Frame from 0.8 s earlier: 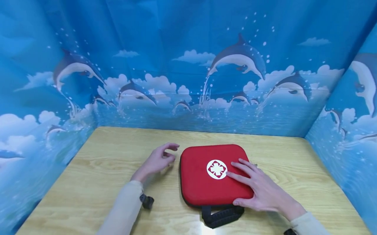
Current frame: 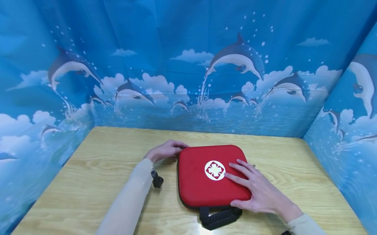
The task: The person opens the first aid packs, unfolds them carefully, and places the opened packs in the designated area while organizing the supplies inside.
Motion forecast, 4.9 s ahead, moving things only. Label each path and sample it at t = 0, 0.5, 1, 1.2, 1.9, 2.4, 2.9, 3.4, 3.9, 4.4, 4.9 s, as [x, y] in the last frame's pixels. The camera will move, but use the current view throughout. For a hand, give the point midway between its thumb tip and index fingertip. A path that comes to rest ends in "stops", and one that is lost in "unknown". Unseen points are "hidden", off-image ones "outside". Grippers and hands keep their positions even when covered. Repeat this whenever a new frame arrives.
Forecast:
red first aid case: [214, 178] [214, 178] [214, 178] [214, 177] [214, 177] [212, 174] [209, 164] stops
left hand: [186, 149] [185, 150] [184, 149] [183, 151] [181, 151] [172, 159] [170, 162] [168, 166] [168, 172] stops
right hand: [227, 188] [227, 188] [227, 188] [226, 188] [224, 188] [221, 185] [215, 175] [214, 172] [214, 172] [222, 163] [224, 161]

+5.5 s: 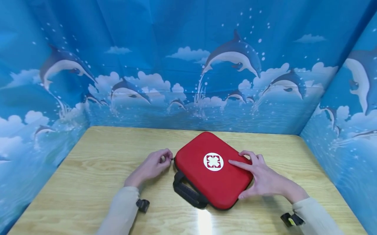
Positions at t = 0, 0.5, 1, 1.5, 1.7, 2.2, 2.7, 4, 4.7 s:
left hand: [170, 161] [170, 157] [169, 158] [174, 160] [173, 162] [173, 160] [174, 157] [179, 156] [178, 159]
right hand: [232, 178] [230, 181] [225, 181] [224, 181] [223, 181] [222, 181] [222, 182] [222, 186] [219, 186]

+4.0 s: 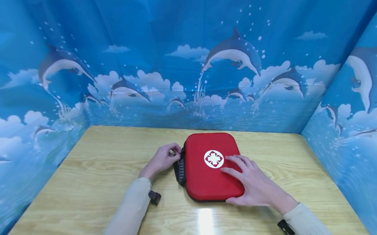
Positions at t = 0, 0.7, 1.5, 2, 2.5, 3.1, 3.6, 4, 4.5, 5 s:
red first aid case: [213, 166] [213, 166] [210, 164] [209, 164] [207, 162] [204, 161] [202, 160] stops
left hand: [179, 155] [178, 159] [175, 167] [173, 170] [169, 174] [167, 175] [164, 175] stops
right hand: [223, 186] [219, 185] [213, 183] [212, 183] [208, 181] [202, 178] [198, 177] [195, 175] [206, 181] [211, 185]

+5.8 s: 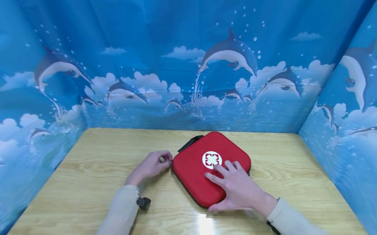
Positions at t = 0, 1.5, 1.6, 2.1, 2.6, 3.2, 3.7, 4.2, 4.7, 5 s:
right hand: [206, 191] [199, 192] [199, 192] [196, 191] [192, 184] [188, 179] [196, 178] [212, 173] stops

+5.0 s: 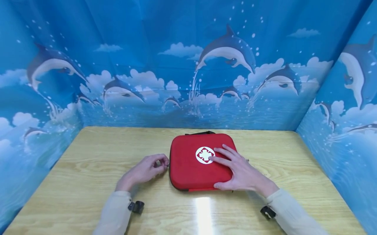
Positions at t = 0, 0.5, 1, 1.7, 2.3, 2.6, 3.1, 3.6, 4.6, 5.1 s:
right hand: [211, 171] [210, 172] [210, 171] [208, 170] [205, 168] [209, 170] [215, 174] [214, 178] [219, 189] [219, 189]

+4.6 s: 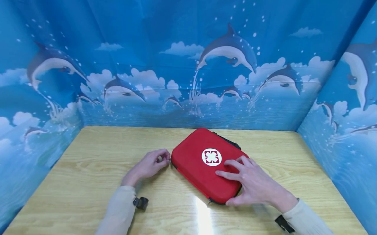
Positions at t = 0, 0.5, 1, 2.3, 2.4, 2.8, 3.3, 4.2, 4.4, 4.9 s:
red first aid case: [210, 164] [211, 164] [209, 165] [212, 158] [211, 158] [210, 158] [209, 155] [207, 153] stops
left hand: [168, 162] [168, 164] [168, 164] [185, 148] [186, 148] [187, 154] [184, 153] [196, 155] [200, 157] [203, 159]
right hand: [220, 189] [219, 189] [210, 190] [235, 158] [235, 160] [235, 169] [235, 162] [217, 150] [215, 147] [213, 146]

